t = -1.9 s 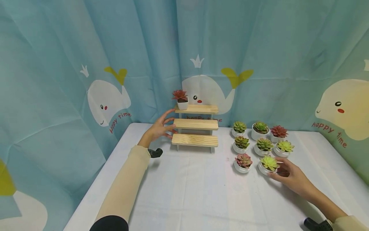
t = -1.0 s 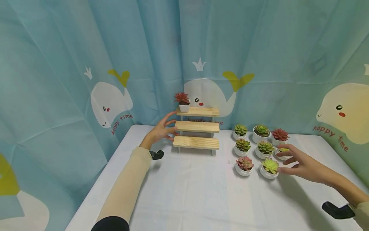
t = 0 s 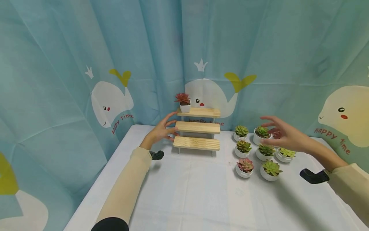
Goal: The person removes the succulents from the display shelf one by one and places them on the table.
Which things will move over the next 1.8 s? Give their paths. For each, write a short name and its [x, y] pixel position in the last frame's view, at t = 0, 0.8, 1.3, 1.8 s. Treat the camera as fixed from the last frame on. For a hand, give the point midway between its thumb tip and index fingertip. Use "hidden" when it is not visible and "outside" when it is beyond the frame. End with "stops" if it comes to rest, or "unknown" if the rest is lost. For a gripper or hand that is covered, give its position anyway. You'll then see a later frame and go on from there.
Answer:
right hand: [261, 129] [229, 112] [211, 108] [198, 105]

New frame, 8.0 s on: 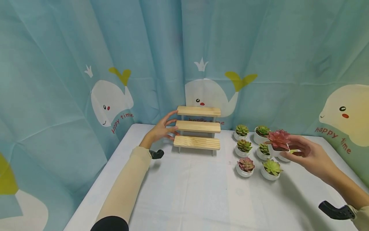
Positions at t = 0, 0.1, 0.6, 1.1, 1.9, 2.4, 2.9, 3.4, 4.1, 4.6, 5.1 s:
red succulent in square white pot: [278, 143] [283, 147] [300, 159] [308, 167] [296, 170] stops
left hand: [177, 119] [177, 119] [177, 119] [177, 118] [177, 118] [177, 118] [177, 119] [177, 119] [173, 115] [168, 115] [166, 118]
right hand: [284, 148] [288, 151] [304, 162] [313, 172] [300, 173] [300, 172] [300, 173] [299, 173] [307, 166] [306, 155] [297, 143]

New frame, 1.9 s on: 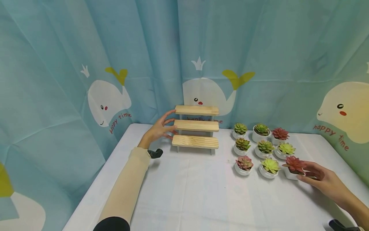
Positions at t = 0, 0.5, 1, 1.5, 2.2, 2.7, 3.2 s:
left hand: [175, 118] [175, 118] [175, 118] [175, 118] [171, 115] [166, 114] [164, 118]
right hand: [299, 171] [298, 170] [298, 171] [297, 171] [305, 164] [304, 153] [295, 141]

